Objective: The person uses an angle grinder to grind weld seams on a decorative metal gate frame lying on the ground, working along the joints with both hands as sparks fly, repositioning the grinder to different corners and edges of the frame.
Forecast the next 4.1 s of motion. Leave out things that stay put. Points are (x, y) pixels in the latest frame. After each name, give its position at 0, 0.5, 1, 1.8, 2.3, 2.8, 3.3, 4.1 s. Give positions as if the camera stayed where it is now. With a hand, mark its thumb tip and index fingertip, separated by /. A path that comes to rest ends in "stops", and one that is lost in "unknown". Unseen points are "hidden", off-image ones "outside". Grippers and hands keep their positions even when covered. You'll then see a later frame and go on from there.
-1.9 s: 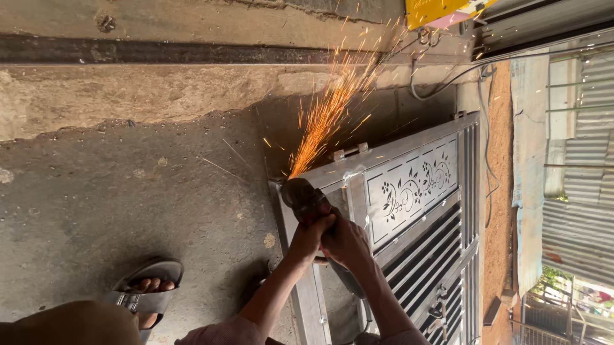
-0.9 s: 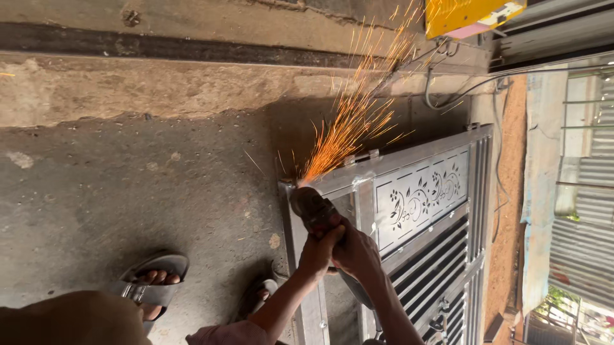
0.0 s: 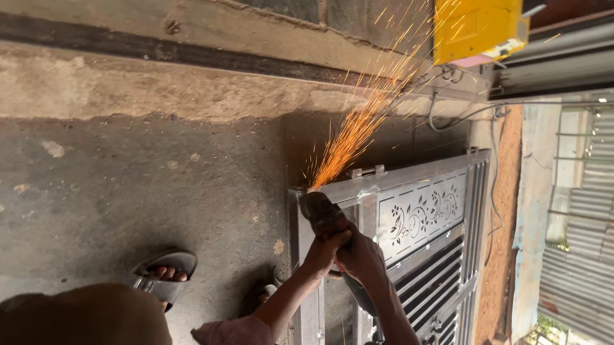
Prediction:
red and black corded angle grinder: (332, 224) (330, 227) (336, 236) (332, 244) (341, 246) (335, 244) (334, 242) (327, 238)
left hand: (347, 232)/(339, 227) (345, 234)/(340, 230) (352, 245)/(344, 240) (347, 253)/(340, 248) (354, 255)/(345, 248) (349, 255)/(343, 249) (348, 252)/(343, 249) (342, 250)/(336, 238)
right hand: (339, 243)/(340, 221) (338, 242)/(339, 220) (341, 255)/(343, 233) (339, 262)/(341, 239) (345, 261)/(349, 241) (340, 263)/(343, 241) (338, 262)/(342, 242) (332, 257)/(334, 236)

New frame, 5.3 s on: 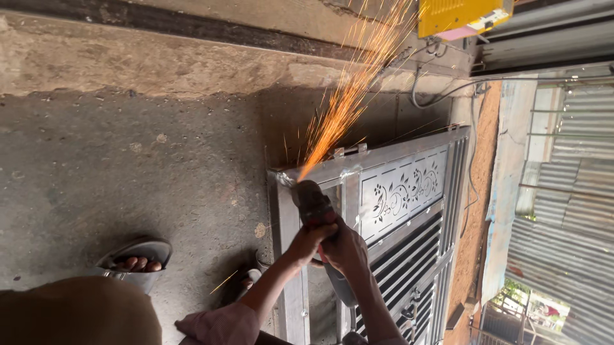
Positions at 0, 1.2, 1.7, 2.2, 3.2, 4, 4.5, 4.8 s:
red and black corded angle grinder: (320, 217) (319, 220) (319, 217) (320, 223) (315, 223) (315, 222) (320, 227) (322, 231)
left hand: (336, 225)/(330, 219) (336, 229)/(332, 222) (336, 225)/(328, 219) (335, 233)/(332, 227) (337, 222)/(317, 222) (339, 221)/(317, 227) (343, 228)/(318, 233) (346, 230)/(325, 235)
right hand: (324, 233)/(326, 215) (322, 235)/(326, 216) (323, 232)/(326, 214) (317, 237)/(326, 220) (324, 232)/(320, 226) (327, 230)/(323, 226) (332, 237)/(328, 235) (333, 239)/(329, 235)

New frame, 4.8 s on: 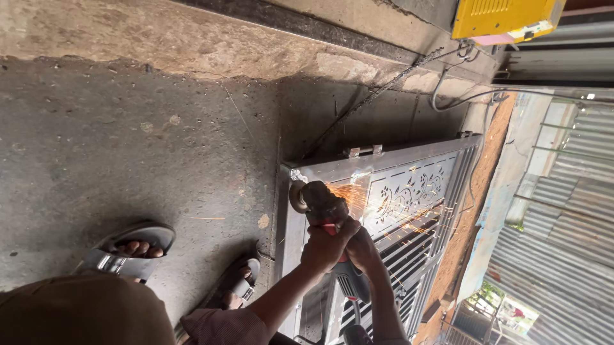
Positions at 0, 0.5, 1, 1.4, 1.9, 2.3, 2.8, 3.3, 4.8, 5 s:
red and black corded angle grinder: (329, 221) (331, 227) (335, 230) (337, 232) (336, 233) (336, 225) (333, 220) (331, 211) (304, 210) (311, 224)
left hand: (357, 225)/(332, 225) (359, 229)/(339, 226) (362, 233)/(343, 231) (364, 236)/(331, 237) (362, 235)/(330, 234) (361, 227)/(330, 231) (358, 221)/(331, 216) (350, 229)/(338, 213) (318, 227)/(315, 220) (324, 243)/(319, 235)
right hand: (339, 231)/(334, 226) (340, 237)/(334, 228) (344, 240)/(337, 231) (346, 242)/(342, 236) (346, 242)/(341, 235) (346, 233)/(340, 225) (342, 227)/(338, 220) (340, 227)/(344, 213) (309, 231)/(317, 217) (312, 246)/(320, 229)

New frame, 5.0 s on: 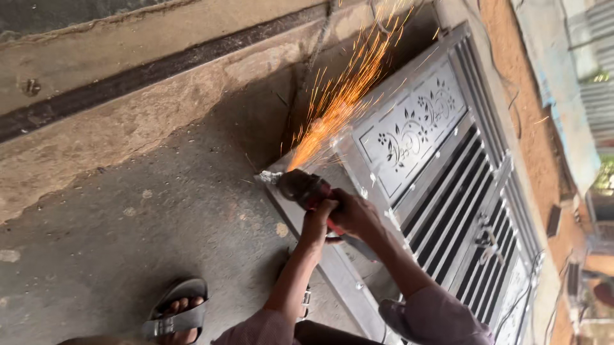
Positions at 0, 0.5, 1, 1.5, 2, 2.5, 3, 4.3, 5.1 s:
red and black corded angle grinder: (316, 196) (333, 207) (318, 195) (328, 195) (358, 222) (364, 226) (372, 273) (359, 258) (357, 255)
left hand: (334, 203)/(334, 202) (346, 217)/(346, 218) (332, 203)/(335, 205) (342, 196)/(346, 192) (354, 194)/(350, 198) (368, 202)/(363, 195) (386, 286)/(381, 277) (372, 269)/(369, 261) (371, 266)/(371, 258)
right hand: (326, 212)/(327, 195) (337, 223)/(341, 208) (325, 209)/(327, 195) (341, 208)/(342, 190) (355, 207)/(354, 205) (361, 211)/(359, 208) (380, 289)/(384, 279) (365, 277)/(369, 244) (364, 272)/(370, 245)

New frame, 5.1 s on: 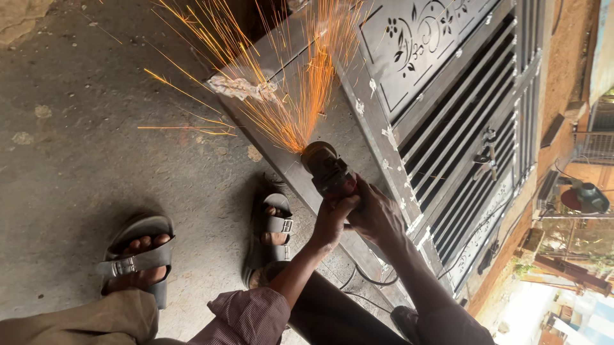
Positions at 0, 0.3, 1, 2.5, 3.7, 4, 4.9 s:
red and black corded angle grinder: (340, 186) (338, 187) (343, 187) (365, 241) (362, 245) stops
left hand: (354, 200)/(356, 189) (356, 201)/(360, 191) (358, 202)/(364, 199) (376, 253)/(372, 257) (374, 254)/(375, 250) (376, 256)/(374, 255) (371, 258)/(367, 256)
right hand: (345, 207)/(356, 176) (337, 222)/(354, 174) (339, 224)/(361, 173) (368, 256)/(376, 239) (366, 260)/(373, 239) (363, 262)/(372, 240) (360, 263)/(371, 239)

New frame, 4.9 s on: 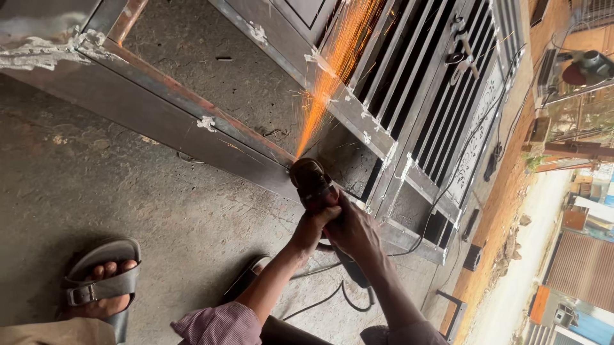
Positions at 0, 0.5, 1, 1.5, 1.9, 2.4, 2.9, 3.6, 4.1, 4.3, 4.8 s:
red and black corded angle grinder: (320, 197) (320, 196) (319, 196) (327, 192) (360, 230) (360, 223) (359, 224) stops
left hand: (335, 210)/(337, 207) (334, 207)/(335, 204) (334, 208)/(337, 207) (339, 203)/(342, 202) (376, 239)/(365, 241) (371, 235)/(366, 239) (370, 234)/(365, 237) (368, 237)/(366, 240) stops
right hand: (325, 218)/(334, 188) (328, 218)/(332, 193) (323, 218)/(330, 186) (333, 211)/(341, 197) (363, 244)/(375, 225) (360, 241)/(377, 216) (361, 242)/(375, 215) (363, 247)/(376, 217) (364, 246)/(376, 216) (366, 250)/(379, 218) (363, 245)/(379, 217)

